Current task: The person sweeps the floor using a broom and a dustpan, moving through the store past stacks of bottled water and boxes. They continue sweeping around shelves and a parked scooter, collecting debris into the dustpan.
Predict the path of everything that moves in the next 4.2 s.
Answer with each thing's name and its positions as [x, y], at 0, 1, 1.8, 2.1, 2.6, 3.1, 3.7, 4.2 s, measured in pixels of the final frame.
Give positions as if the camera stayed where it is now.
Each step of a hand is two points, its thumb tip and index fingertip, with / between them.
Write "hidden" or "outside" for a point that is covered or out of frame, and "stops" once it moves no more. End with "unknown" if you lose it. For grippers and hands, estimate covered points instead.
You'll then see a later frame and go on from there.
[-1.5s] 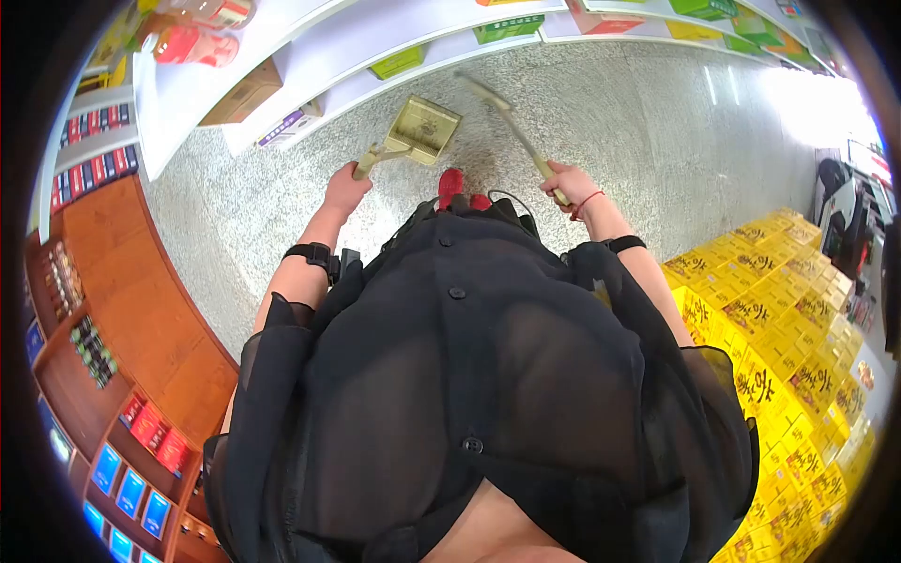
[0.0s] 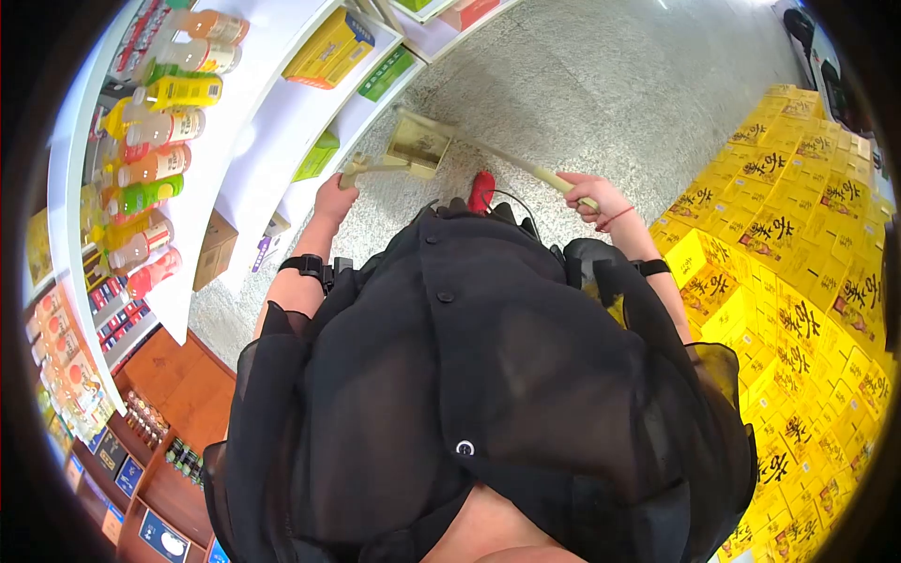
pale green long-handled dustpan: [417, 146] [495, 91] [567, 52] [585, 43] [619, 66] [652, 96] [699, 144] [714, 141]
pale green broom: [501, 156] [581, 127] [631, 101] [636, 113] [671, 166] [682, 162] [717, 230] [731, 209]
left hand: [354, 192]/[353, 182] [434, 101]/[431, 91] [514, 42]/[516, 39] [539, 24]/[541, 23] [577, 37]/[576, 34] [622, 66]/[619, 63] [680, 113]/[676, 110] [700, 116]/[697, 112]
right hand: [570, 196]/[557, 178] [629, 190]/[617, 174] [638, 151]/[634, 148] [659, 180]/[650, 173] [652, 184]/[653, 189] [688, 225]/[678, 215] [705, 256]/[703, 255] [733, 264]/[724, 257]

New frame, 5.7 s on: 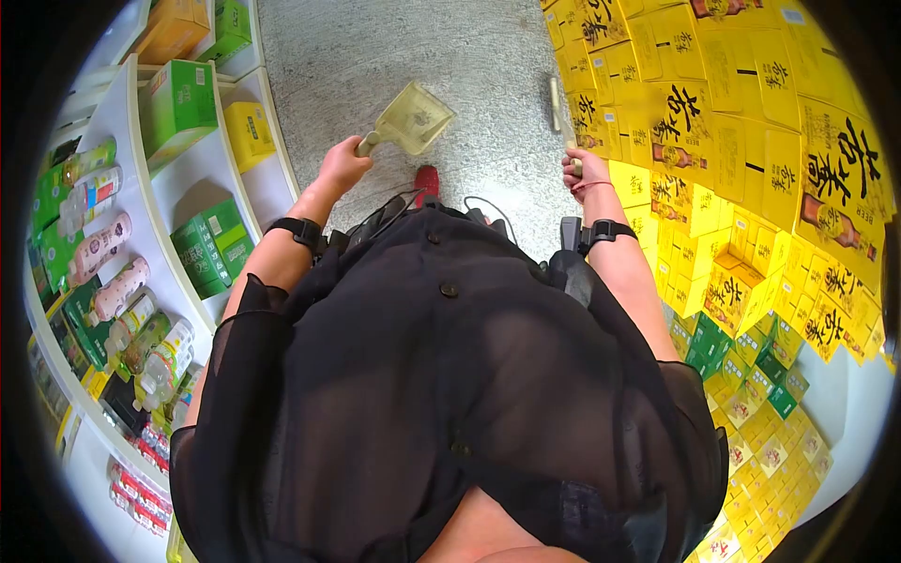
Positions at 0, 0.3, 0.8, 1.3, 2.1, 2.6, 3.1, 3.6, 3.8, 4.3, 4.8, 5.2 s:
pale green long-handled dustpan: [411, 121] [405, 115] [403, 91] [415, 46] [398, 41] [376, 55] [322, 55] [285, 60] [277, 66] [264, 49] [252, 26] [249, 7]
pale green broom: [565, 124] [505, 128] [536, 74] [548, 13] outside outside outside outside outside outside outside outside
left hand: [368, 160]/[365, 149] [363, 154]/[361, 142] [365, 132]/[361, 123] [383, 93]/[377, 90] [380, 89]/[369, 87] [366, 108]/[351, 110] [321, 104]/[312, 108] [290, 103]/[285, 108] [285, 100]/[281, 105] [268, 89]/[266, 98] [260, 48]/[258, 59] [257, 29]/[256, 41]
right hand: [568, 149]/[570, 152] [537, 180]/[535, 169] [603, 117]/[593, 105] [573, 48]/[574, 48] outside [524, 6]/[507, 0] outside outside outside outside outside unknown

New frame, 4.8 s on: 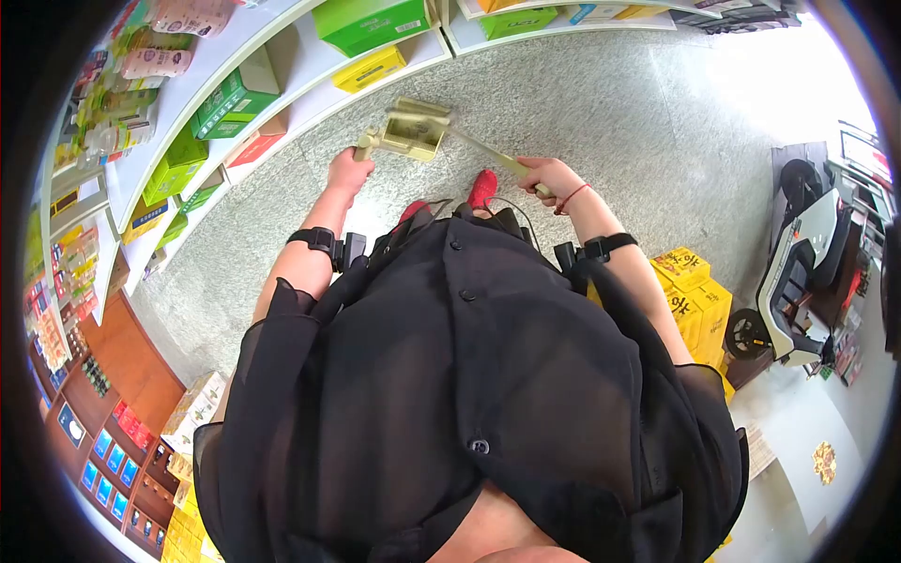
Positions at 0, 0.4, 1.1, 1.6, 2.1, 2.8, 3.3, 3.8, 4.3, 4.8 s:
pale green long-handled dustpan: [412, 132] [444, 118] [503, 94] [535, 64] [583, 55] [651, 109] [690, 163] [706, 221] [702, 259] [714, 260]
pale green broom: [476, 144] [572, 104] [578, 117] [662, 99] [638, 101] [696, 209] [699, 223] [694, 305] [690, 308] [697, 317]
left hand: [371, 165]/[367, 157] [392, 159]/[385, 150] [451, 114]/[445, 105] [480, 75]/[478, 66] [536, 45]/[533, 38] [615, 74]/[614, 71] [677, 138]/[675, 133] [704, 187]/[704, 184] [711, 233]/[711, 229] [724, 235]/[724, 231]
right hand: [524, 183]/[517, 162] [618, 162]/[612, 141] [613, 177]/[605, 155] [676, 153]/[672, 139] [654, 153]/[648, 142] [676, 234]/[675, 231] [691, 275]/[687, 262] [675, 327]/[672, 322] [670, 322]/[670, 319] [678, 343]/[670, 337]

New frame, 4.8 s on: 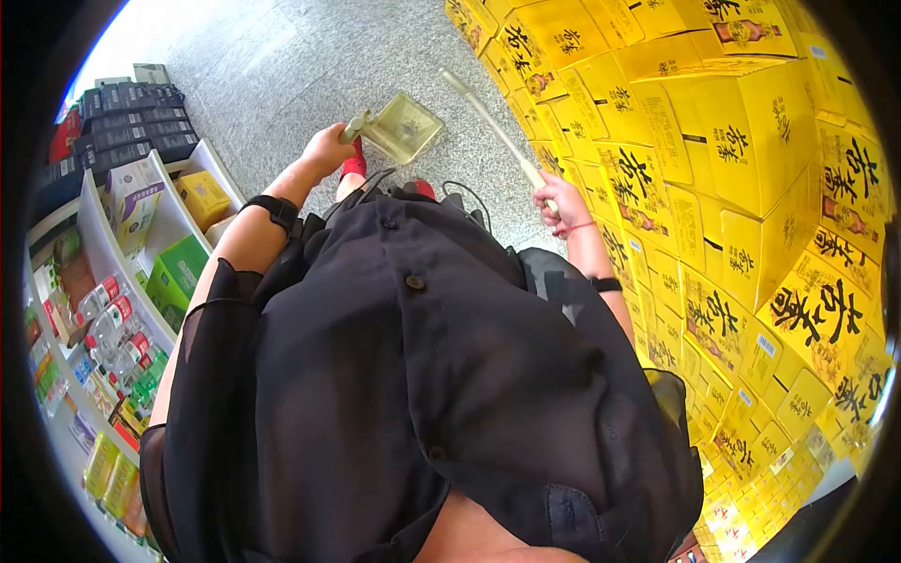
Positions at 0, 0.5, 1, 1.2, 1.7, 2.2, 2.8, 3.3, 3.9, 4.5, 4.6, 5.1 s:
pale green long-handled dustpan: [400, 128] [362, 77] [306, 34] [290, 25] [297, 4] outside outside outside outside outside outside outside
pale green broom: [498, 131] [412, 82] [388, 18] [375, 4] outside outside outside outside outside hidden hidden hidden
left hand: [352, 150]/[350, 134] [325, 97]/[329, 85] [263, 58]/[266, 53] [252, 53]/[257, 48] [260, 23]/[260, 23] outside outside outside outside unknown
right hand: [538, 193]/[539, 171] [444, 124]/[445, 115] [411, 47]/[424, 44] [381, 30]/[388, 27] outside outside outside outside outside outside outside unknown

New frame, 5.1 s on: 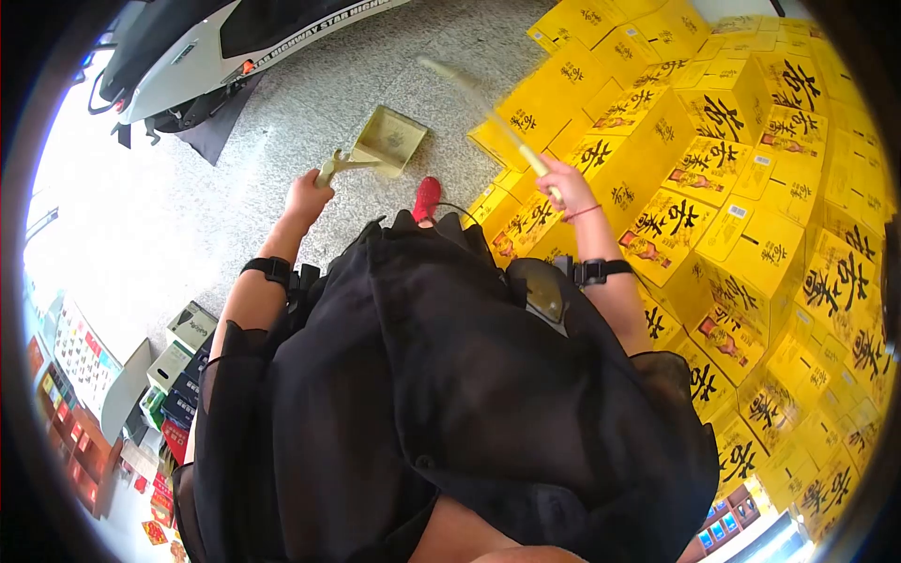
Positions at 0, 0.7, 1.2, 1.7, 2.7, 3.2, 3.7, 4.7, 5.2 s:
pale green long-handled dustpan: [386, 144] [402, 105] [383, 73] [359, 37] outside outside outside [299, 24] [308, 50]
pale green broom: [497, 117] [497, 83] [482, 67] [450, 42] outside outside outside [364, 21] [367, 52]
left hand: [328, 191]/[325, 182] [344, 153]/[338, 147] [330, 110]/[330, 101] [302, 63]/[305, 58] [338, 17]/[337, 17] [354, 1]/[352, 1] [305, 9]/[308, 8] [234, 54]/[239, 48] [240, 72]/[243, 68]
right hand: [541, 181]/[534, 158] [517, 137]/[513, 127] [534, 127]/[531, 113] [450, 90]/[452, 86] outside [523, 29]/[519, 25] [491, 13]/[494, 10] [374, 76]/[385, 60] [348, 104]/[360, 97]

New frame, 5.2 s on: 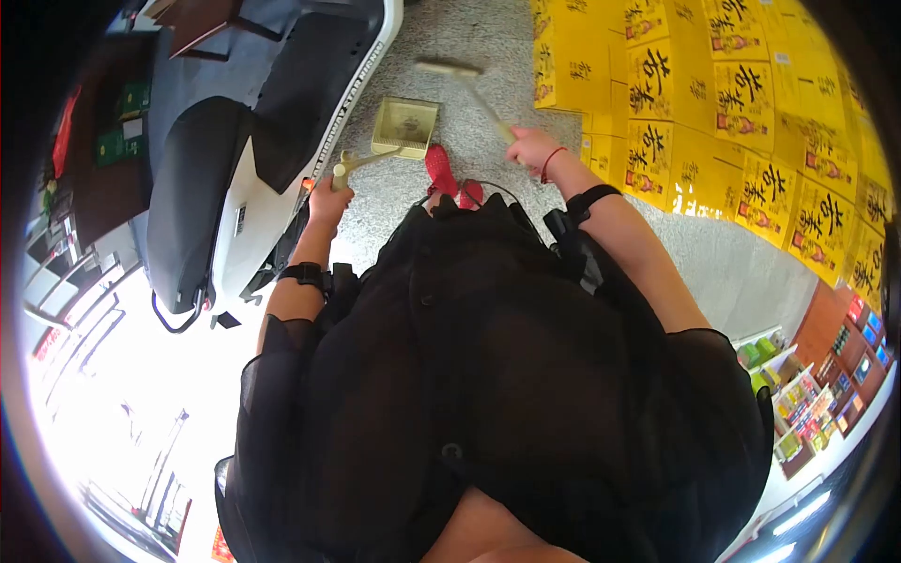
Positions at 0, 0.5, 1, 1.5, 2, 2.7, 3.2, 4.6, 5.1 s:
pale green long-handled dustpan: [403, 131] [430, 152] [448, 182] [414, 210] [402, 252] [357, 265] [332, 285] [360, 330] [351, 336]
pale green broom: [479, 101] [525, 149] [553, 147] [483, 244] [548, 247] [400, 295] [410, 250] [418, 328] [385, 368]
left hand: [351, 192]/[347, 186] [375, 206]/[371, 201] [377, 230]/[372, 223] [358, 248]/[353, 233] [331, 284]/[329, 265] [317, 293]/[315, 276] [292, 323]/[290, 314] [314, 370]/[312, 361] [312, 374]/[308, 363]
right hand: [506, 156]/[505, 143] [582, 200]/[573, 186] [552, 188]/[553, 186] [544, 291]/[535, 269] [553, 295]/[560, 282] [449, 340]/[446, 315] [420, 286]/[421, 275] [429, 371]/[433, 344] [427, 397]/[422, 379]

